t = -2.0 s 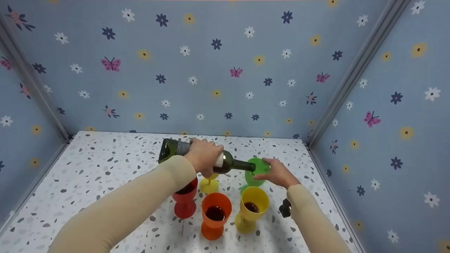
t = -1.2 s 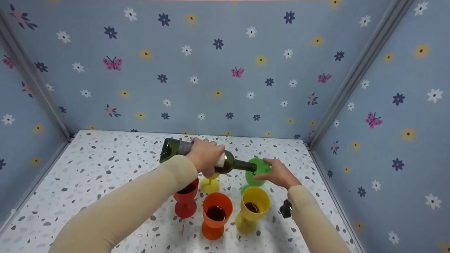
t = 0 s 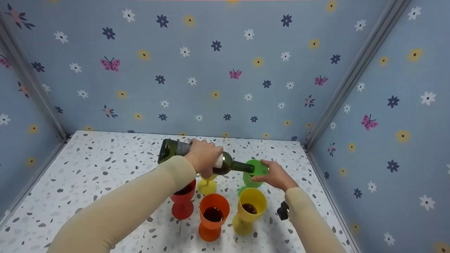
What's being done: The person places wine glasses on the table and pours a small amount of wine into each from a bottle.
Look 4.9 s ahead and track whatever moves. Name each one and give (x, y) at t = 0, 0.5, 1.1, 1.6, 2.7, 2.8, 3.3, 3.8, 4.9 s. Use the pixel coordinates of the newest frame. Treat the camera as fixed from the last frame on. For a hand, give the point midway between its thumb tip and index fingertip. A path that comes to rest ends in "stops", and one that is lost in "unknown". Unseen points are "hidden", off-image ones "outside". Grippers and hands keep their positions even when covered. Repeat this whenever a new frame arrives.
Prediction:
green glass wine bottle: (204, 158) (204, 158) (204, 159) (203, 158) (200, 157) (199, 157) (186, 156) (160, 156) (148, 158)
left hand: (207, 161) (207, 161) (207, 161) (207, 161) (205, 158) (204, 158) (192, 155) (168, 153) (156, 157)
right hand: (251, 166) (251, 165) (251, 165) (251, 165) (251, 166) (251, 166) (241, 155) (215, 155) (205, 157)

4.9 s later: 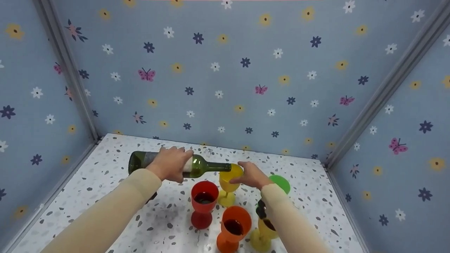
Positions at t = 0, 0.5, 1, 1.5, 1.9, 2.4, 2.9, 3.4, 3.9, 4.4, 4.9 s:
green glass wine bottle: (175, 165) (178, 165) (180, 165) (180, 163) (182, 162) (182, 161) (182, 160) (182, 160) stops

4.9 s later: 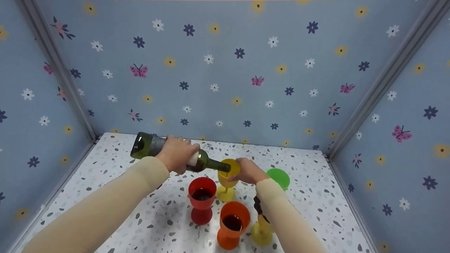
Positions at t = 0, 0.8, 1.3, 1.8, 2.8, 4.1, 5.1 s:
green glass wine bottle: (178, 153) (180, 150) (181, 148) (182, 146) (186, 144) (182, 141) (167, 162)
left hand: (184, 157) (186, 154) (187, 152) (188, 152) (191, 150) (188, 147) (174, 158)

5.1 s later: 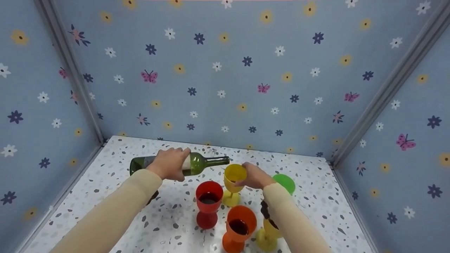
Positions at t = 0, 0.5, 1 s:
green glass wine bottle: (175, 165) (172, 171) (172, 176)
left hand: (182, 162) (177, 165) (175, 170)
right hand: (233, 171) (235, 167) (256, 155)

